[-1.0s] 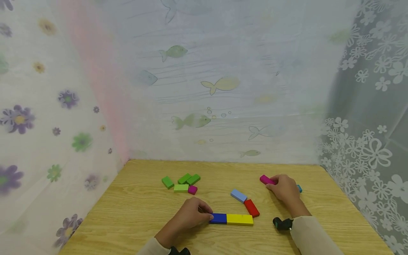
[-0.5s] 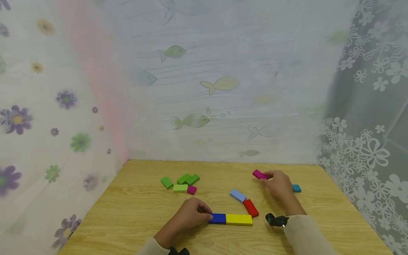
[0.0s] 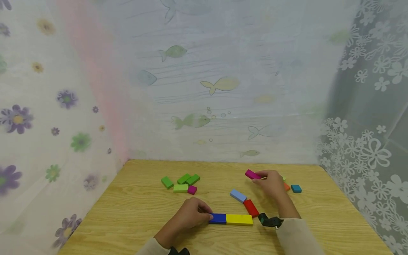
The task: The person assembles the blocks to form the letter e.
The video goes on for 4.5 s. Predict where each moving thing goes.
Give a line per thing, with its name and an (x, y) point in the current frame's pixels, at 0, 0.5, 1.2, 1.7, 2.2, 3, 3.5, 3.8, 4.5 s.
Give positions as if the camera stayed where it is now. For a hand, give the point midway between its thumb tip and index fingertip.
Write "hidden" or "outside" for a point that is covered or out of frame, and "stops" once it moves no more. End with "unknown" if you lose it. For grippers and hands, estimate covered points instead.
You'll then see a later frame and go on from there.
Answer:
long magenta block: (252, 175) (242, 177) (226, 184) (223, 187) (222, 189) stops
right hand: (252, 177) (242, 180) (225, 185) (222, 188) stops

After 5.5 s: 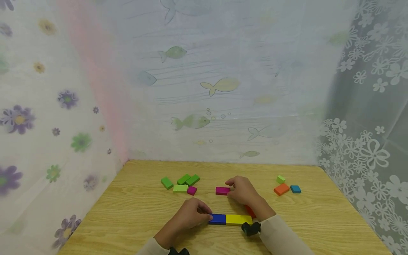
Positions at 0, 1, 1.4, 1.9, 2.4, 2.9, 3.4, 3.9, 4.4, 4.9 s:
orange block: (281, 189) (281, 189) (281, 189) (282, 188) (282, 189) (280, 189) (280, 188) (273, 184) (263, 181) (251, 180)
right hand: (224, 189) (246, 187) (260, 185) (276, 186) (279, 188) (278, 189) (278, 189) (272, 185) (261, 182) (249, 181)

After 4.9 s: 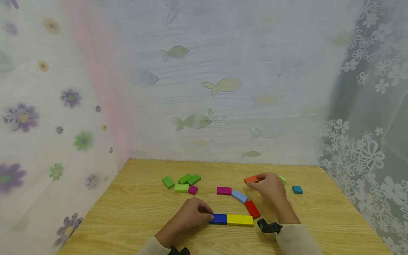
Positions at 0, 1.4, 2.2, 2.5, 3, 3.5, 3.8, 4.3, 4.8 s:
orange block: (252, 180) (218, 187) (207, 196) stops
left hand: (211, 217) (207, 213) (205, 211) (205, 211) (205, 212) (205, 211) (206, 212) (204, 204) (201, 203)
right hand: (250, 181) (216, 188) (205, 198) (204, 201) (204, 202) (207, 197) (221, 188) (225, 190) (225, 190)

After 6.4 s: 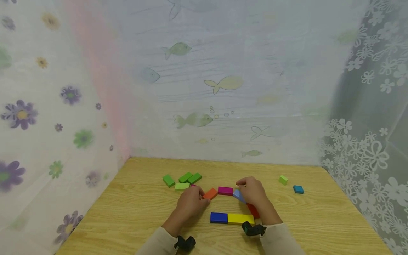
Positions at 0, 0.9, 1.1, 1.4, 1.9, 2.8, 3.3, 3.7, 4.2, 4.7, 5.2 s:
green block: (168, 181) (168, 181) (168, 181) (168, 181) (168, 181) (165, 186) (165, 189) (168, 184) (183, 185) (193, 195) (197, 202)
left hand: (205, 199) (205, 198) (204, 196) (193, 187) (164, 177) (161, 185) (163, 190) (166, 186) (181, 188) (190, 200) (193, 205)
right hand: (235, 185) (235, 188) (240, 191) (242, 195) stops

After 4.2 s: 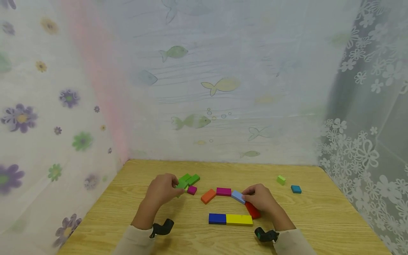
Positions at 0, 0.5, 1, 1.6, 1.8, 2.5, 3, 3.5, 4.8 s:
green block: (181, 186) (191, 196) (195, 202) (198, 206) (198, 206) (199, 207) stops
left hand: (180, 189) (189, 201) (191, 206) (194, 209) (195, 210) (197, 210) (197, 210) (198, 210) (185, 194)

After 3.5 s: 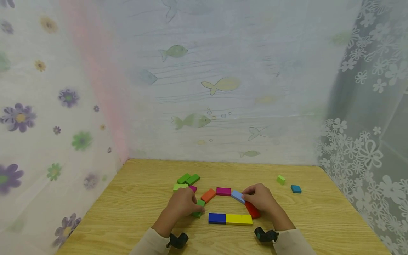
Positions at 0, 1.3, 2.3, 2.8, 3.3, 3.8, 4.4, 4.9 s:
small magenta block: (193, 188) (190, 194) (189, 199) (196, 199) (201, 207) (204, 212) (205, 215) (205, 216)
left hand: (198, 210) (185, 194) (187, 200) (194, 201) (200, 209) (202, 214) (203, 217) (202, 219)

